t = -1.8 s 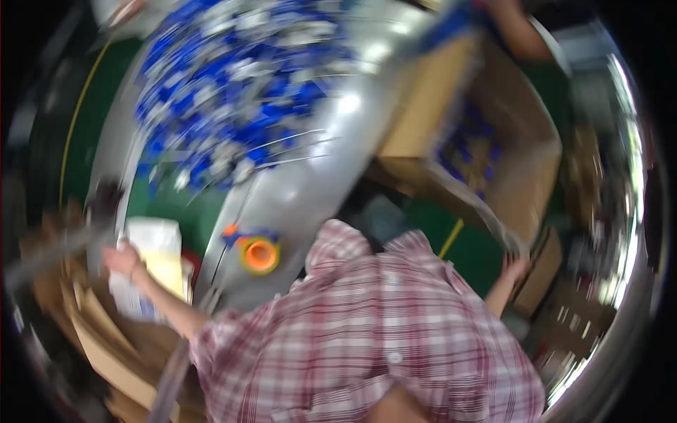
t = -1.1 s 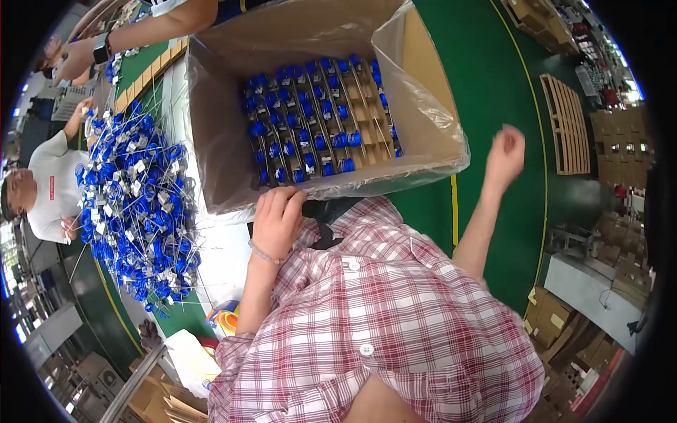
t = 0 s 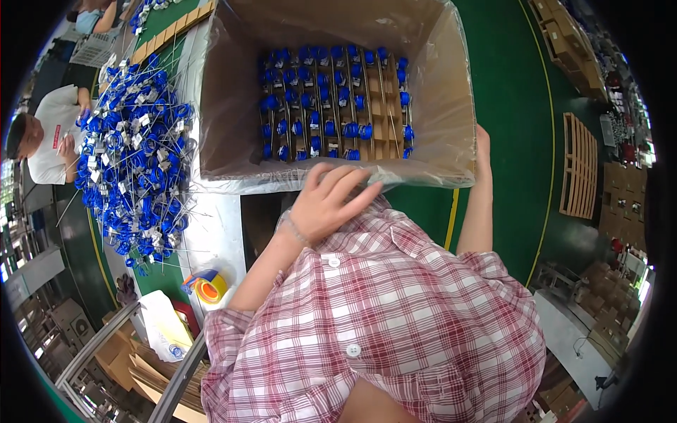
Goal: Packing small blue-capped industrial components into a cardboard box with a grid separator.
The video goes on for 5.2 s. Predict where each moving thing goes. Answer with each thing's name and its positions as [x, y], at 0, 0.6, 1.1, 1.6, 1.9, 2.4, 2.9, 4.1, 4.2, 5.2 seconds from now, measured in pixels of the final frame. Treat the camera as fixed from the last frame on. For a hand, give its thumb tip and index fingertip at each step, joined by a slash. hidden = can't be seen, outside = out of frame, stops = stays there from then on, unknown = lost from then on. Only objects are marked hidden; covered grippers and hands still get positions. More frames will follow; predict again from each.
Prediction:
clear plastic box liner: [354, 169] [358, 175] [341, 182] [341, 181] [325, 173] [312, 157] [304, 146] [336, 87] [336, 87] [376, 143]
blue-capped component with metal rod: hidden hidden hidden hidden hidden [192, 84] [191, 84] [334, 80] [334, 80] [366, 130]
left hand: [358, 198]/[371, 187] [371, 209]/[382, 197] [356, 203]/[364, 188] [268, 229]/[278, 206] [154, 147]/[163, 146] [189, 98]/[183, 94] [192, 87]/[192, 84] [319, 94]/[321, 88] [317, 92]/[319, 86] [365, 135]/[355, 136]
right hand: [466, 121]/[460, 123] [497, 143]/[495, 144] [508, 149]/[496, 159] [483, 167]/[487, 167] [471, 185]/[469, 191] [445, 209]/[462, 207] [303, 144]/[313, 108] [368, 119]/[375, 102] [388, 108]/[399, 91] [462, 125]/[466, 133]

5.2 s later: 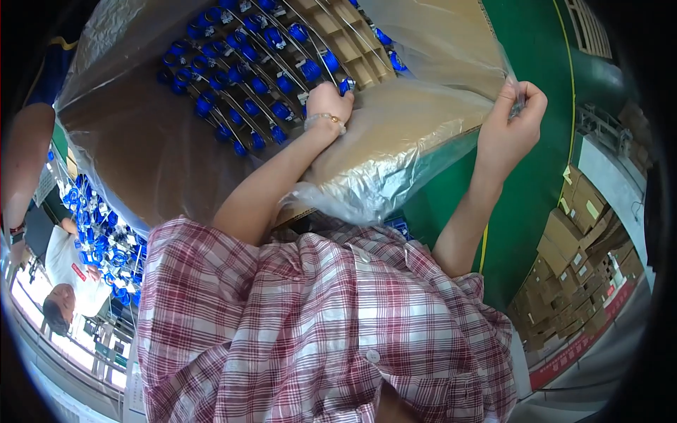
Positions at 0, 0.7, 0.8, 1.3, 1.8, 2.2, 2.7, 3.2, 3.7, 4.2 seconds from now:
clear plastic box liner: [386, 148] [361, 166] stops
blue-capped component with metal rod: [346, 86] [348, 93] [357, 96] [349, 96] stops
left hand: [349, 94]/[336, 99] [356, 99]/[348, 101] [360, 101]/[352, 103] [358, 107]/[349, 113] [357, 104]/[348, 110] [354, 109]/[350, 110] [351, 112]/[351, 113] [322, 74]/[318, 60] [318, 71]/[312, 65] [313, 70]/[310, 59]
right hand: [508, 81]/[514, 88] [350, 74]/[351, 70] [352, 73]/[353, 71] [318, 66]/[321, 54] [315, 67]/[320, 64] [316, 63]/[320, 60] [316, 60]/[319, 59] [295, 29]/[291, 19] [287, 27]/[286, 17] [288, 27]/[283, 20]

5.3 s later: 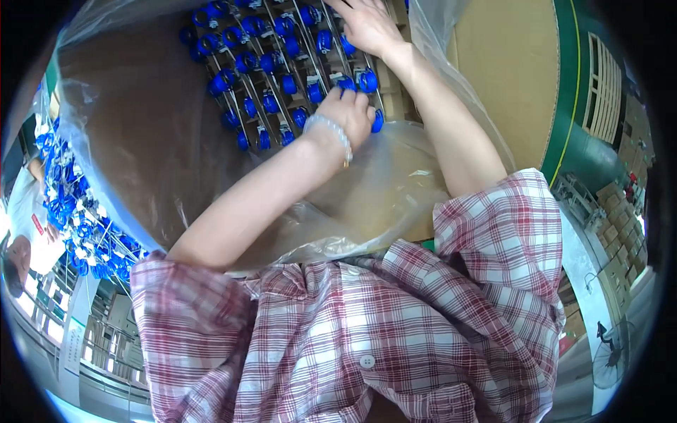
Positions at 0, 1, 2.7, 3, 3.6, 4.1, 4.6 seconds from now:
clear plastic box liner: [381, 196] [381, 196] [395, 192] [395, 180] [403, 190] stops
blue-capped component with metal rod: hidden [135, 104] [224, 26] [360, 3] outside [380, 16] [383, 16]
left hand: [354, 124]/[362, 112] [152, 85]/[146, 85] [196, 18]/[221, 4] outside [361, 2]/[375, 1] [361, 18]/[364, 15] [369, 15]/[375, 5]
right hand: [351, 26]/outside [511, 129]/[526, 90] [524, 213]/[526, 212] [517, 210]/[511, 205] [516, 212]/[511, 205] stops

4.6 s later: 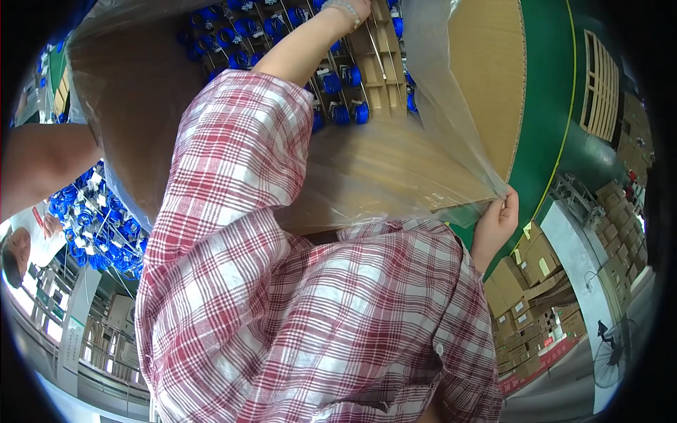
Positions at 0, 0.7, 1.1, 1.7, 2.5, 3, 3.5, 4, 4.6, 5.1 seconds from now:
clear plastic box liner: [391, 171] [390, 176] [251, 261] [280, 213] [356, 179] [382, 214] [406, 166] stops
blue-capped component with metal rod: [365, 16] [327, 17] stops
blue-capped component with metal rod: hidden hidden hidden [152, 102] [72, 285] [264, 41] [369, 49] [348, 36] [336, 6] [338, 4]
left hand: [355, 17]/[360, 7] [366, 82]/[381, 68] [94, 200]/[92, 173] [148, 99]/[145, 100] [59, 301]/[43, 279] [240, 29]/[267, 19] [358, 40]/[375, 43] [339, 35]/[351, 29] [343, 33]/[348, 26] [353, 33]/[356, 27]
right hand: [501, 189]/[496, 182] [503, 188]/[497, 180] [599, 229]/[608, 214] [414, 213]/[423, 178] [470, 181]/[504, 170] [454, 181]/[486, 154] [458, 180]/[486, 161] [456, 175]/[485, 155] stops

